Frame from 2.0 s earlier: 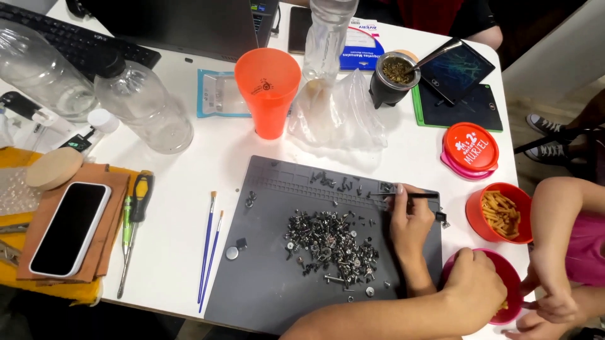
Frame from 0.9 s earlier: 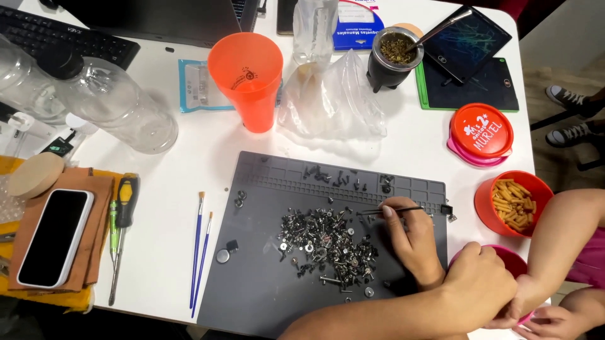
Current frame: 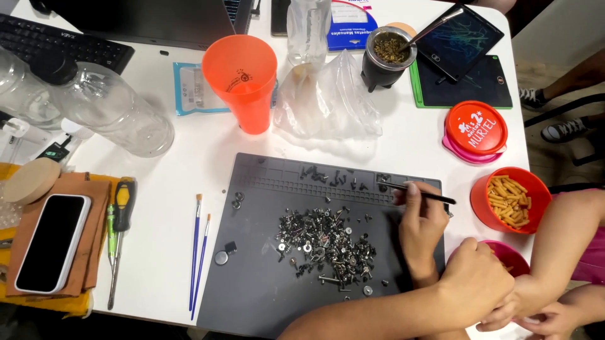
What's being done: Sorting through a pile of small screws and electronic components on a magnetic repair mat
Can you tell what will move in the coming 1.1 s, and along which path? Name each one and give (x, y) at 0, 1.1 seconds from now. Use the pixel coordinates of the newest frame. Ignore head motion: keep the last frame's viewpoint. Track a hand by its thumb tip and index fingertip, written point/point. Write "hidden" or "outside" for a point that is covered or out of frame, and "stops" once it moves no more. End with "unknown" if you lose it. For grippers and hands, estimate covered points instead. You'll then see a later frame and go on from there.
black tweezers: (418, 193) (370, 221)
left hand: (498, 291)/(487, 296) (514, 310)/(501, 303)
right hand: (415, 187)/(409, 186) (358, 223)/(352, 226)

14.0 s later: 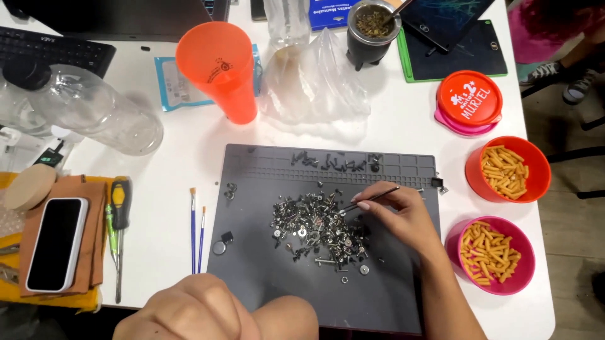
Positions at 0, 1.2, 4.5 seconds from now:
black tweezers: (371, 198) (352, 211) (372, 193)
right hand: (360, 204)/(357, 202) (336, 211)/(338, 207) (361, 189)/(361, 190)

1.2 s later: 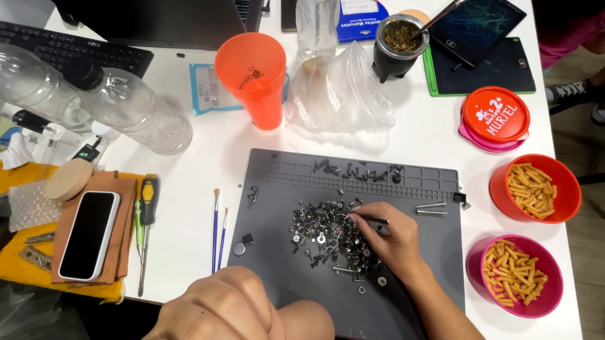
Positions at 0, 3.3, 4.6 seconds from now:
black tweezers: (369, 218) (390, 201) (410, 185)
left hand: (215, 312)/(208, 294) (241, 300)/outside (579, 312)/(539, 311)
right hand: (354, 217)/(356, 214) (379, 198)/(378, 198) (400, 181)/(405, 180)

